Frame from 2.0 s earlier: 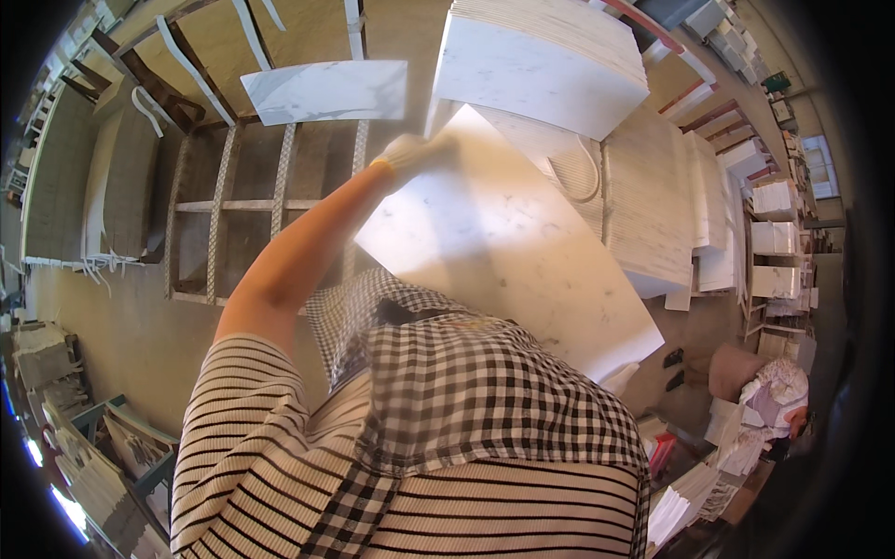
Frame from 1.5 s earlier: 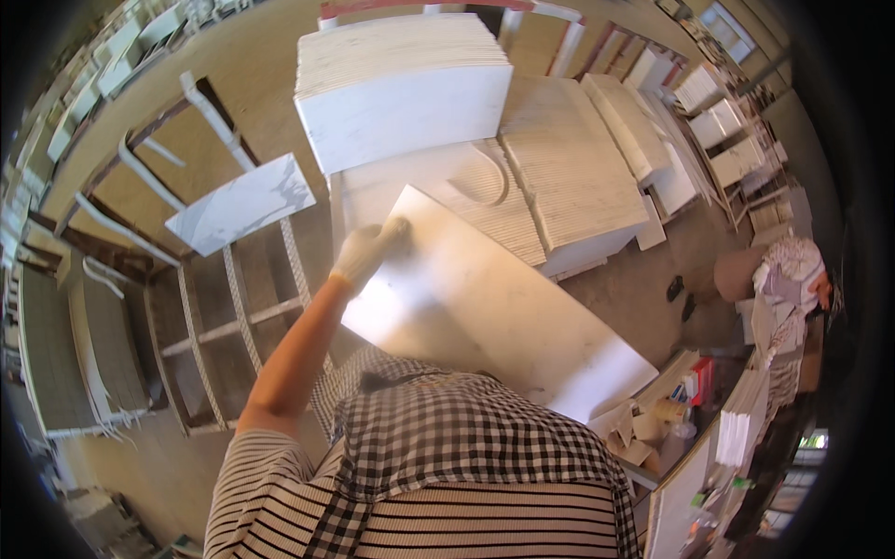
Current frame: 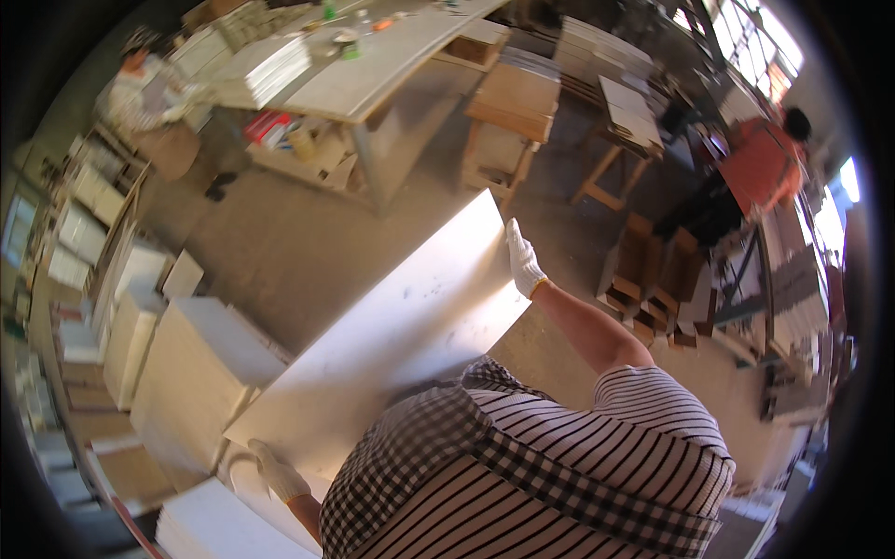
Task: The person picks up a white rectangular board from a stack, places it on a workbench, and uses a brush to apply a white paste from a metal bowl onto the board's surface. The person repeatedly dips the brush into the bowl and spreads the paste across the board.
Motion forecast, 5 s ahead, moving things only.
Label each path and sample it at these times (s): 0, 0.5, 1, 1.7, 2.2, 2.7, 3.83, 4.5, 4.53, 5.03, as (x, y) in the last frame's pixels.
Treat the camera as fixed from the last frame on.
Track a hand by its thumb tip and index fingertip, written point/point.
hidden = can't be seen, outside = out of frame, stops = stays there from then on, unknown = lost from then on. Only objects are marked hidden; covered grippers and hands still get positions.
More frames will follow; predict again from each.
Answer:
white rectangular marble board: (385, 347) (409, 237) (372, 179) (364, 139) (376, 123) (374, 111) (362, 119) stops
left hand: (250, 443)/(265, 435) (252, 315)/(266, 321) (235, 230)/(245, 242) (249, 171)/(258, 181) (262, 162)/(270, 169) (264, 166)/(269, 181) (286, 191)/(301, 205) (326, 255)/(353, 265) (327, 256)/(354, 266) (315, 243)/(339, 256)
right hand: (514, 221)/(500, 243) (519, 174)/(508, 196) (479, 112)/(476, 137) (447, 89)/(450, 100) (431, 83)/(438, 92) (418, 76)/(425, 68) (370, 98)/(365, 82) (291, 179)/(274, 168) (295, 187)/(276, 176) (308, 158)/(294, 146)

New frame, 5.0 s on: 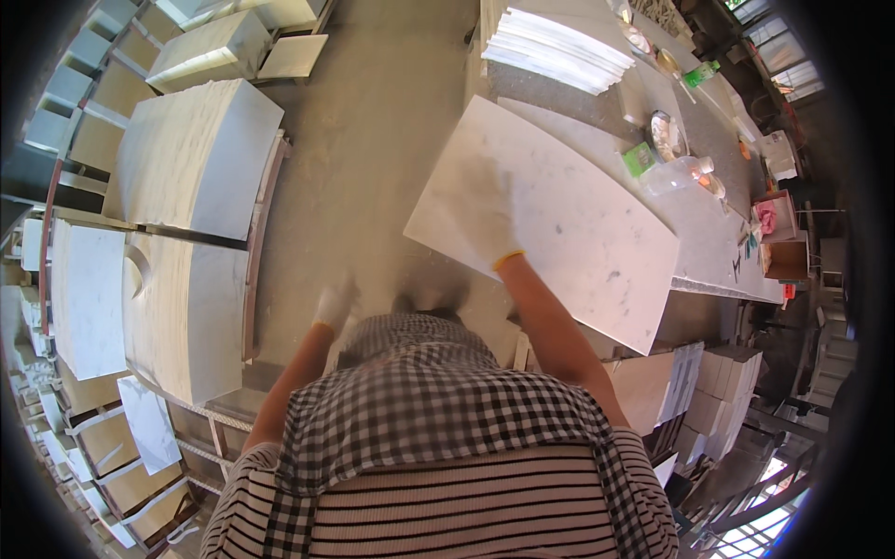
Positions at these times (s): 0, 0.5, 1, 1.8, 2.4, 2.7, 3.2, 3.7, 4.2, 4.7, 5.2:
white rectangular marble board: (551, 221) (551, 221) (551, 221) (551, 221) (551, 221) (551, 221) (551, 221) (551, 221) (529, 207) (532, 198) (528, 209)
green sanding block: (639, 159) (639, 159) (639, 159) hidden hidden hidden hidden (489, 139) (396, 209) (389, 225) (403, 193)
left hand: (347, 270)/(357, 291) (397, 213)/(409, 234) (418, 166)/(421, 178) (409, 203)/(417, 234) (392, 214)/(403, 230) (373, 253)/(395, 268) (415, 249)/(420, 260) (473, 248)/(468, 243) (459, 231)/(463, 232) (459, 227)/(466, 237) (459, 231)/(467, 240)
right hand: (444, 203)/(454, 170) (432, 256)/(440, 226) (564, 250)/(576, 229) (547, 100)/(541, 81) (390, 149)/(371, 133) (375, 169)/(356, 154) (382, 181)/(363, 167) (476, 155)/(459, 137) (400, 208)/(390, 201) (406, 209)/(394, 203) (420, 187)/(408, 180)

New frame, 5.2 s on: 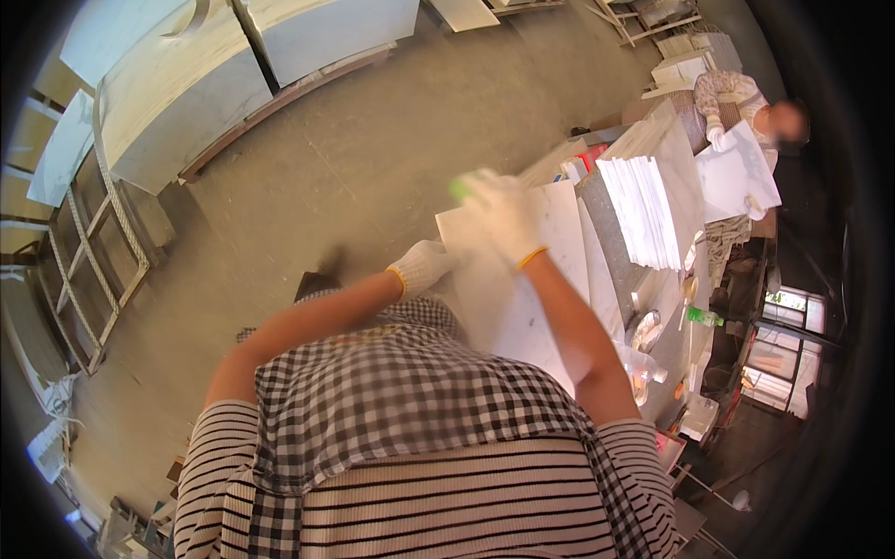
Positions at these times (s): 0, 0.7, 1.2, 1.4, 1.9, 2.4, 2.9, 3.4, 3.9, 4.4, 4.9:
white rectangular marble board: (515, 286) (522, 285) (515, 290) (505, 293) (498, 294) (501, 305) (501, 305) (501, 305) (506, 310) (512, 323) (523, 332)
green sanding block: (466, 187) (431, 202) (432, 205) (558, 168) (543, 172) (607, 223) stops
left hand: (469, 254)/(461, 265) (465, 259)/(456, 257) (461, 263)/(449, 261) (444, 258)/(437, 271) (428, 270)/(435, 259) (422, 259)/(407, 262) (373, 197)/(362, 219) (414, 125)/(403, 146) (485, 166)/(477, 165) (442, 346)/(488, 327) (441, 357)/(486, 330)
right hand: (478, 196)/(472, 182) (452, 221)/(449, 210) (446, 222)/(445, 213) (542, 178)/(544, 169) (524, 183)/(527, 172) (554, 217)/(574, 211) (531, 312)/(558, 314) (461, 341)/(497, 335) (494, 433)/(508, 446) (492, 439)/(487, 424) (498, 438)/(490, 426)

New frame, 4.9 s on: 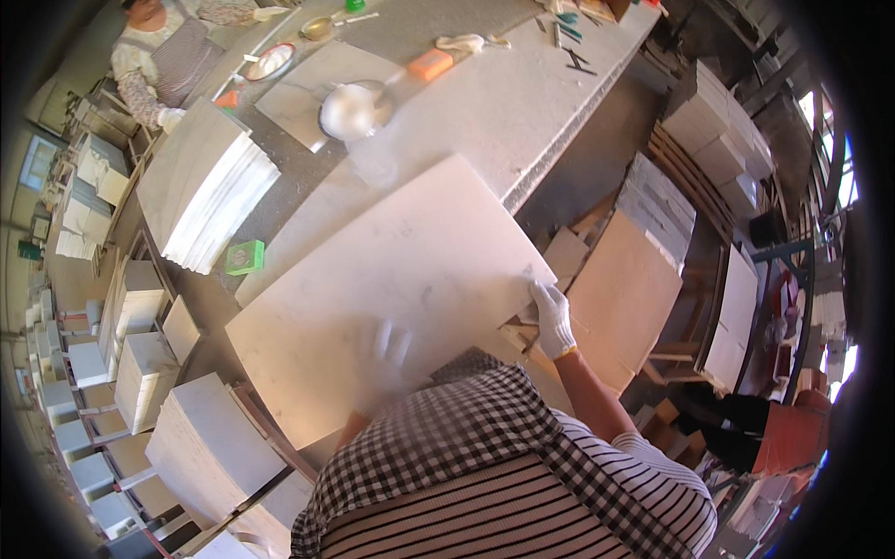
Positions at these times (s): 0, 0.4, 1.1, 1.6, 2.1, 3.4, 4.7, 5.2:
white rectangular marble board: (389, 296) (379, 300) (378, 272) stops
clear plastic bottle: (366, 145) (366, 145) (402, 108) (475, 60) stops
thin metal spatula blade: hidden hidden hidden hidden hidden (386, 112) (492, 191) (492, 207)
left hand: (429, 384)/(399, 333) (435, 375)/(409, 324) (439, 352)/(432, 325) (423, 345)/(422, 327) (434, 332)/(420, 310) (445, 329)/(420, 295) (437, 333)/(415, 290) (435, 330)/(414, 289)
right hand: (534, 286)/(523, 291) (505, 244)/(524, 226) (398, 71)/(409, 60) (465, 28)/(472, 27) (451, 25)/(456, 12) (399, 101)/(405, 101) (516, 195)/(513, 200) (512, 209)/(510, 208)

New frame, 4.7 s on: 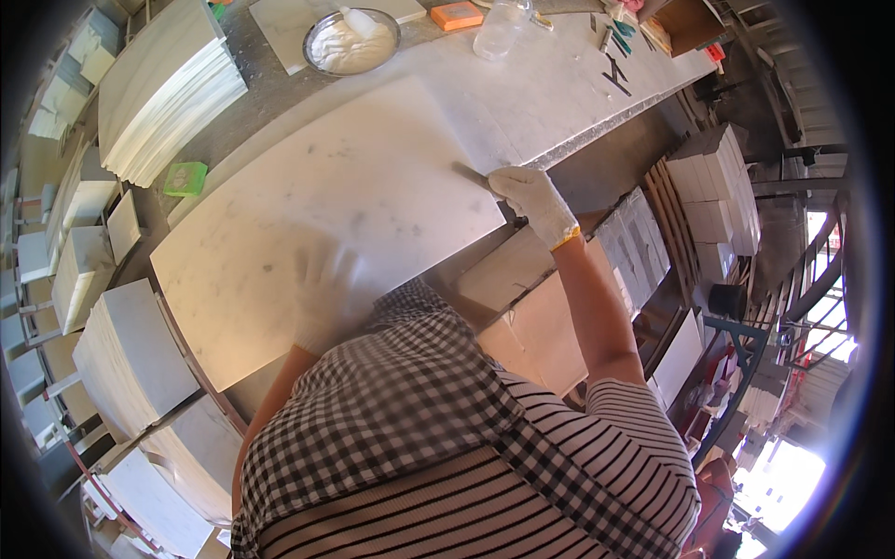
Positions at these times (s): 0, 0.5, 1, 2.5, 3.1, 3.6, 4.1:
thin metal spatula blade: (473, 176) (465, 193) (466, 184) (363, 65) (376, 63) (471, 189) (469, 226)
right hand: (497, 188)/(492, 192) (487, 202)/(485, 198) (484, 198)/(481, 190) (369, 55)/(371, 55) (396, 61)/(401, 72) (493, 195)/(489, 204) (489, 234)/(486, 233)

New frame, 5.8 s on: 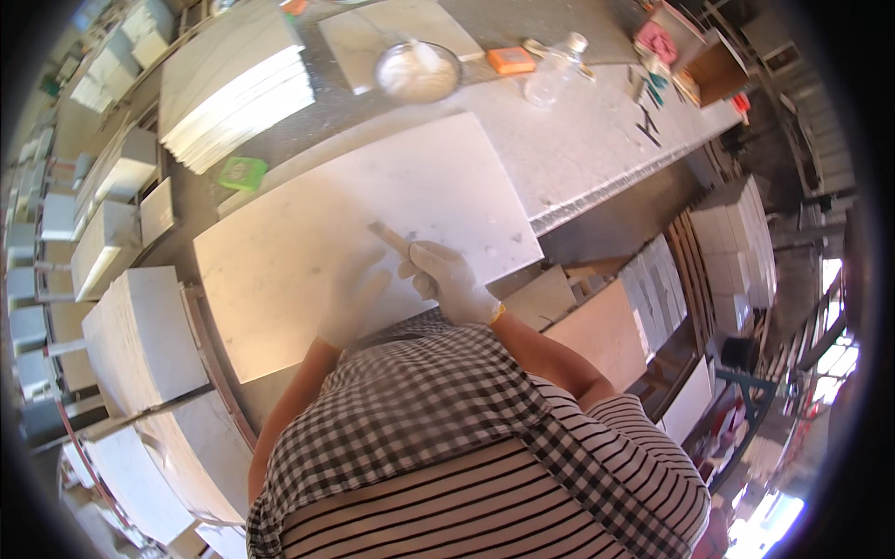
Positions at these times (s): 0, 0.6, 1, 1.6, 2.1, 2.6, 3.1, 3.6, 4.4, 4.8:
thin metal spatula blade: (390, 238) (341, 256) (348, 255) (343, 255) (330, 251) stops
small white glue bottle: (425, 56) (425, 56) (431, 58) (455, 65) (523, 224) (522, 236) (523, 237) (523, 243) (517, 263) (526, 223)
left hand: (383, 277)/(380, 257) (347, 244)/(351, 260) (354, 243)/(358, 257) (348, 244)/(353, 258) (341, 239)/(344, 258) stops
right hand: (415, 248)/(401, 261) (430, 88)/(434, 80) (420, 55)/(435, 51) (450, 81)/(446, 55) (520, 236)/(516, 220) (515, 236)/(523, 237) (515, 236)/(521, 234) (515, 240)/(527, 247) (511, 271)/(520, 264) (529, 232)/(521, 220)

